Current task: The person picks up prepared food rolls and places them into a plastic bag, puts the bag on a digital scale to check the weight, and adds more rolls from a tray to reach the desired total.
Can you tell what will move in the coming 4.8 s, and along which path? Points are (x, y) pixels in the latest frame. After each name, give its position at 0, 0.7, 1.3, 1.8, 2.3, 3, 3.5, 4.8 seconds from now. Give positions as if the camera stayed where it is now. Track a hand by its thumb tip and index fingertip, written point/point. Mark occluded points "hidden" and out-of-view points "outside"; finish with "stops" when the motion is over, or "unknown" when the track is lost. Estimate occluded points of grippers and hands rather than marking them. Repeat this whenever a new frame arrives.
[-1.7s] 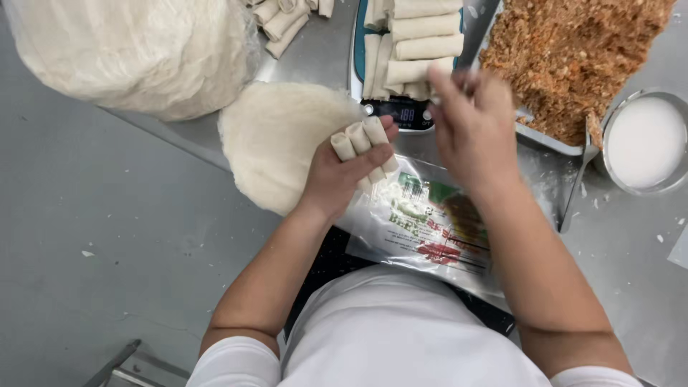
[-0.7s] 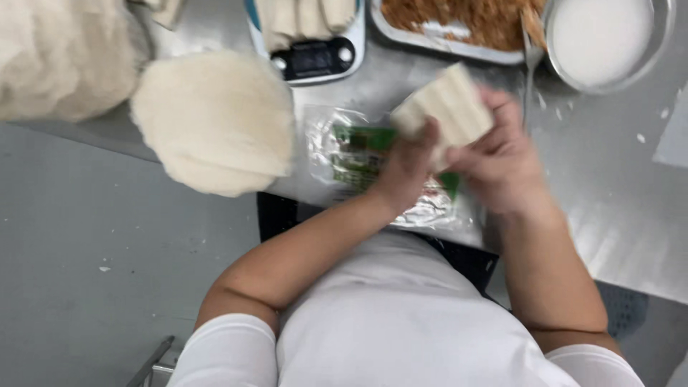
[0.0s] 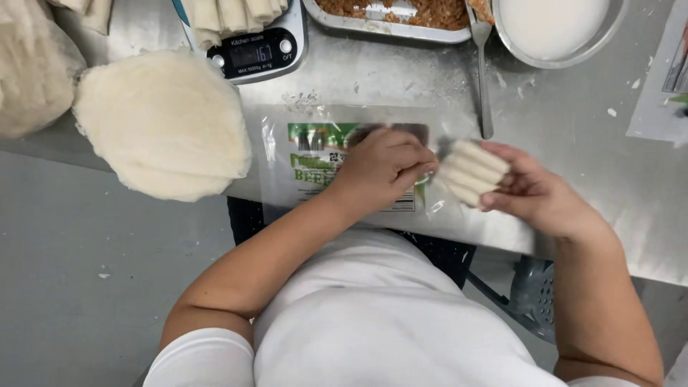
clear printed plastic bag: (353, 163) (365, 154) (385, 173) (401, 161) (402, 151) (386, 165) stops
bunch of white spring rolls: (473, 172) (324, 162) (324, 182) (346, 179) (342, 174) (337, 167) stops
bunch of white spring rolls: hidden hidden hidden hidden hidden outside (206, 34) (214, 71)
left hand: (430, 167)/(436, 165) (454, 255)/(463, 239) (321, 104)/(300, 118) (351, 116)/(326, 64) (367, 178)/(360, 115) outside (184, 38)/(181, 0) (212, 68)/(204, 40)
right hand: (486, 207)/(477, 149) (367, 200)/(354, 171) (366, 181)/(364, 157) (375, 189)/(365, 150) unknown

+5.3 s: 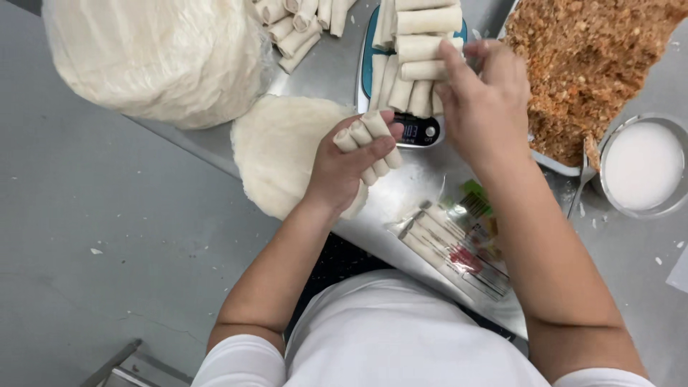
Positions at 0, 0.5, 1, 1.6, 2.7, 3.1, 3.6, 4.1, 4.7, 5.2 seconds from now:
clear printed plastic bag: (464, 245) (464, 245) (464, 245) (495, 237) (501, 233) (496, 229) (482, 254) (485, 256) (474, 247) (488, 246)
bunch of white spring rolls: (433, 234) (433, 234) (433, 234) (433, 234) (446, 238) (442, 237) (430, 250) stops
bunch of white spring rolls: (368, 145) (374, 138) (462, 196) (583, 307) (476, 198) (462, 195) (441, 227) (437, 220) (445, 207) (445, 207)
single white spring roll: hidden hidden hidden hidden hidden hidden hidden hidden (430, 70) (594, 283)
left hand: (396, 138)/(389, 112) (401, 133)/(394, 106) (498, 204)/(486, 170) (548, 288)/(540, 278) (421, 251)/(435, 242) (408, 248)/(428, 248) (453, 205)/(450, 197) (458, 195)/(451, 198) (443, 121)/(422, 118) (568, 283)/(574, 256)
right hand: (436, 89)/(440, 63) (442, 89)/(450, 70) (484, 218)/(500, 181) (581, 335)/(607, 296) (479, 238)/(491, 189) (473, 236)/(479, 186) (469, 240)/(455, 206) (449, 239)/(449, 204) (565, 293)/(549, 287) (565, 293)/(576, 271)

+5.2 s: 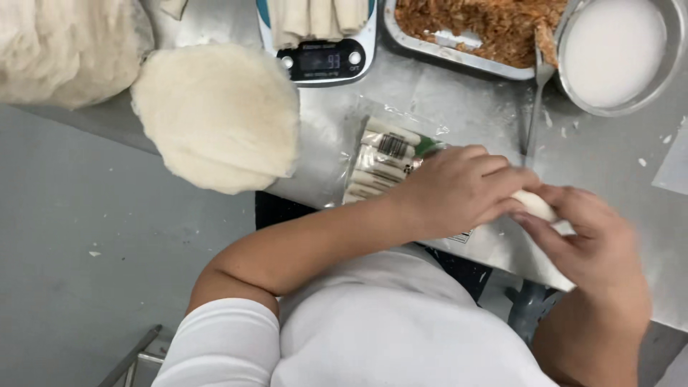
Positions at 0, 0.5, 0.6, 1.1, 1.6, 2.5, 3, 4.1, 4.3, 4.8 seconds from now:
clear printed plastic bag: (430, 183) (438, 182) (434, 188) (432, 178) (439, 177) (426, 172) (446, 179) (447, 182) (449, 178) (438, 175)
single white spring roll: (534, 204) (491, 199) (473, 176) (489, 206) (505, 210) hidden hidden (426, 138) (408, 136) (384, 129)
left hand: (517, 208)/(521, 178) (481, 179)/(467, 167) (420, 119)/(419, 101) (378, 110)/(371, 108) (370, 109)/(370, 101) (526, 191)/(527, 183) (443, 126)/(443, 128) (448, 128)/(446, 133) (469, 134)/(468, 135) (461, 135)/(466, 132)
right hand: (524, 219)/(533, 193) (486, 210)/(492, 182) (486, 205)/(491, 182) (499, 229)/(504, 227) (524, 234)/(523, 220) (480, 216)/(485, 190) (488, 197)/(491, 174) (485, 179)/(486, 152) (486, 183)/(487, 153) (458, 150)/(460, 109)

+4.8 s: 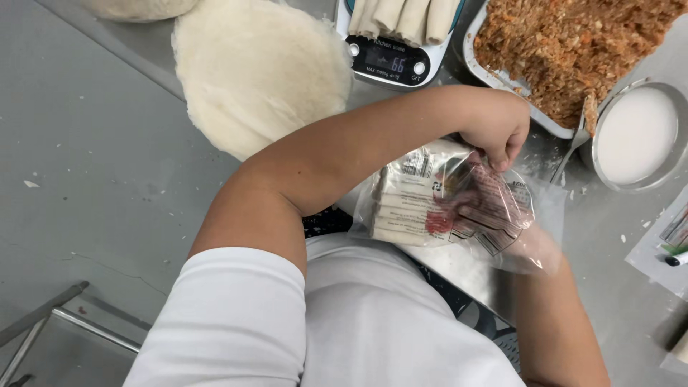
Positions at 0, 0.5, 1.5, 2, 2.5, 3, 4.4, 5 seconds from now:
clear printed plastic bag: (460, 204) (464, 203) (464, 225) (470, 225) (471, 221) (472, 225) (450, 224) (450, 224)
bunch of white spring rolls: (402, 217) (402, 217) (412, 226) (417, 222) (418, 221) (414, 222) (402, 214) (402, 214)
bunch of white spring rolls: (409, 172) (409, 172) (440, 180) (429, 179) (438, 176) (436, 178) stops
left hand: (495, 173)/(500, 173) (500, 121)/(501, 133) (442, 205)/(451, 154) (417, 187)/(420, 139) (417, 192)/(435, 151) (429, 200)/(438, 156) outside outside
right hand: (486, 187)/(496, 150) (464, 185)/(475, 143) (466, 215)/(488, 183) (450, 202)/(467, 181) (454, 202)/(456, 164) (449, 215)/(447, 172) (667, 200)/(661, 193) outside

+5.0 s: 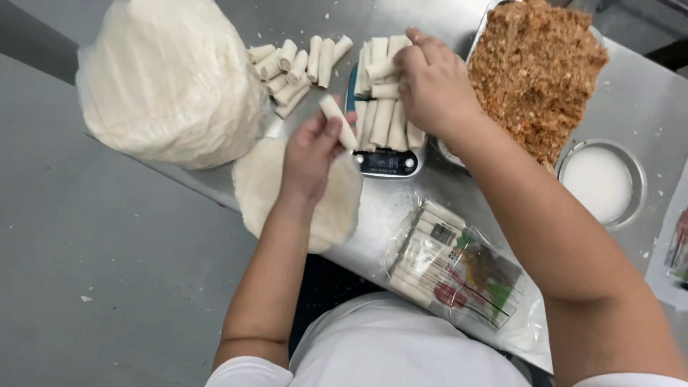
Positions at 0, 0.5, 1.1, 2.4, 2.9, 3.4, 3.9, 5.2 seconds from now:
bunch of white spring rolls: (339, 123) (376, 149) (391, 177) (363, 181) (397, 174) (466, 225) (606, 323) (426, 263)
left hand: (338, 117)/(339, 99) (377, 157)/(371, 126) (391, 187)/(391, 163) (389, 176)/(385, 157) (427, 169)/(417, 162) (491, 230)/(485, 206) (514, 303)/(511, 305) (402, 305)/(405, 231)
right hand: (407, 86)/(395, 60) (392, 168)/(394, 133) (400, 204)/(410, 164) (394, 190)/(398, 166) (432, 180)/(445, 146) (475, 256)/(497, 213) (603, 364)/(621, 320) (446, 253)/(424, 244)

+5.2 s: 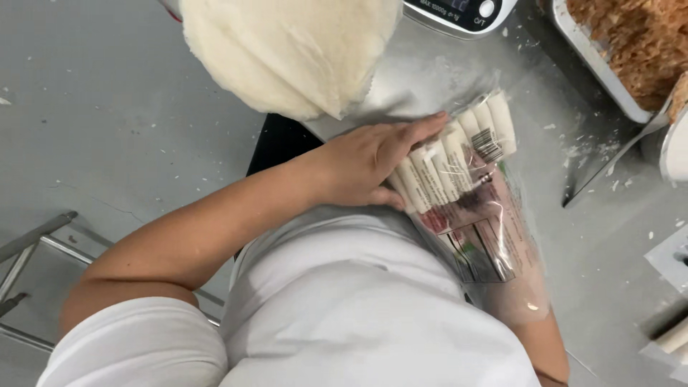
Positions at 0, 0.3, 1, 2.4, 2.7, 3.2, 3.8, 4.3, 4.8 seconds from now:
clear printed plastic bag: (473, 199) (480, 186) (488, 185) (451, 185) (451, 185) (451, 185) (451, 185) (451, 185) (461, 171)
bunch of white spring rolls: (421, 185) hidden hidden (433, 174) stops
bunch of white spring rolls: hidden hidden hidden (449, 69) outside (492, 38) (567, 137) (570, 157) (540, 273)
left hand: (396, 216)/(442, 122) (424, 233)/(469, 134) (511, 191)/(521, 164) (489, 88)/(482, 51) outside (509, 47)/(495, 25) (631, 164)/(626, 131) (592, 181)/(584, 167) (540, 254)/(532, 246)
right hand: (476, 167)/(450, 147) (451, 193)/(469, 155) outside (452, 123)/(481, 73) outside (517, 86)/(535, 28) (557, 171)/(612, 125) (563, 195)/(619, 147) (537, 296)/(574, 279)

